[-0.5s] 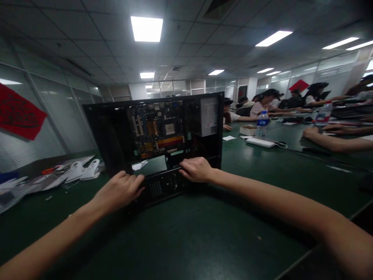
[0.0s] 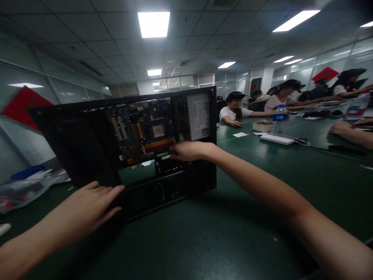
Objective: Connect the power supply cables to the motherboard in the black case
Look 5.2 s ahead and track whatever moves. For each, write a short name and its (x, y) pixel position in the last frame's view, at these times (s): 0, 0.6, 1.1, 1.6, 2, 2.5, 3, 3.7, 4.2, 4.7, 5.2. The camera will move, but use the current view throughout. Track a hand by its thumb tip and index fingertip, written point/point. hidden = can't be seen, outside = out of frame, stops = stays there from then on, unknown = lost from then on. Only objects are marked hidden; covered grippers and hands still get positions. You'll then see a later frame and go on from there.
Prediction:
multicolored power cable bundle with black connector: (178, 157) (170, 155) (166, 147) (164, 153) (166, 153) (170, 153) (164, 153) (149, 155) stops
left hand: (116, 204)/(121, 191) (148, 168)/(153, 157) (161, 162)/(162, 155) (156, 150)/(160, 148) (160, 163)/(167, 159) (165, 167)/(169, 158) (161, 154)/(164, 154) (149, 150)/(152, 147) (151, 153)/(151, 150) (150, 155)/(150, 152) (148, 155)/(149, 153)
right hand: (171, 160)/(174, 160) (164, 159)/(164, 150) (158, 137)/(164, 138) (158, 140)/(169, 145) (158, 136)/(168, 141) (158, 133)/(168, 139) (159, 134)/(167, 139) (150, 143)/(161, 147) (150, 146)/(160, 149) (151, 148)/(159, 150) (151, 150)/(159, 151)

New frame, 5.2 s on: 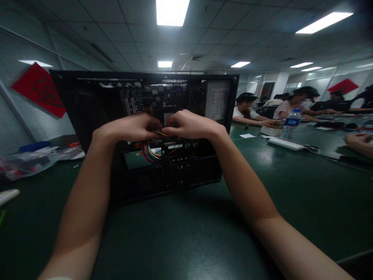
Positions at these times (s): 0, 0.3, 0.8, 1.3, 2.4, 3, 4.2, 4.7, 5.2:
multicolored power cable bundle with black connector: (159, 141) (158, 141) (157, 143) (157, 143) (176, 123) (177, 134) (178, 128) (179, 122) (180, 123)
left hand: (160, 138)/(159, 138) (159, 140)/(159, 138) (160, 141)/(160, 139) (159, 140)/(160, 137) (174, 132)/(176, 132) (172, 138)/(183, 112) (172, 123)/(180, 112) (171, 128)/(181, 95) (170, 127)/(176, 100)
right hand: (163, 132)/(169, 136) (163, 133)/(168, 136) (164, 136)/(167, 137) (164, 137)/(166, 136) (166, 121)/(154, 129) (167, 131)/(166, 138) (177, 131)/(173, 133) (173, 114)/(179, 125) (171, 113)/(183, 122)

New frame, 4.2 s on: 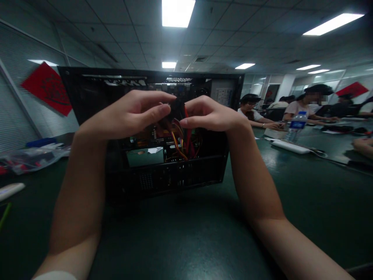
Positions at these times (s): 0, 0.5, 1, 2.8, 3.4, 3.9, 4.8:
multicolored power cable bundle with black connector: (181, 126) (182, 119) (183, 121) (180, 116) (170, 99) (181, 108) (190, 108)
left hand: (176, 120)/(183, 110) (174, 125)/(185, 93) (173, 124)/(180, 97) (171, 110)/(173, 88) (152, 106)/(155, 78) (154, 101)/(165, 81) (174, 110)/(170, 101)
right hand: (179, 129)/(175, 130) (176, 111)/(182, 122) (174, 110)/(186, 120) (169, 89)/(174, 108) (173, 95)/(154, 49) (176, 96)/(170, 90) (181, 102)/(172, 88)

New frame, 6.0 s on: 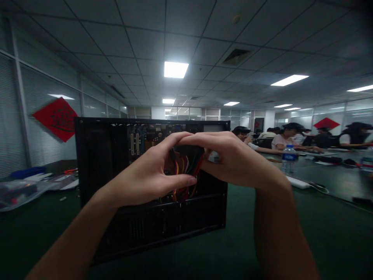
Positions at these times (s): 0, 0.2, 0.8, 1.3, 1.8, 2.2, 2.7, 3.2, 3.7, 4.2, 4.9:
multicolored power cable bundle with black connector: (185, 163) (186, 164) (183, 167) (182, 168) (179, 168) (170, 165) (174, 167) (176, 178) (168, 180) (167, 185) (167, 185)
left hand: (197, 182)/(198, 137) (196, 181)/(199, 144) (190, 177)/(196, 141) (189, 168)/(195, 135) (183, 160)/(179, 131) (165, 163)/(169, 134) (163, 159)/(170, 143) (171, 167)/(171, 168) (165, 175)/(165, 177) (165, 179)/(165, 182) (162, 178)/(161, 179)
right hand: (200, 158)/(174, 149) (204, 164)/(176, 148) (198, 163)/(175, 153) (189, 158)/(167, 151) (184, 153)/(169, 150) (177, 152)/(163, 146) (179, 152)/(169, 146) (182, 168)/(178, 167) (178, 170)/(173, 170) (174, 180)/(174, 181) (171, 185)/(172, 185)

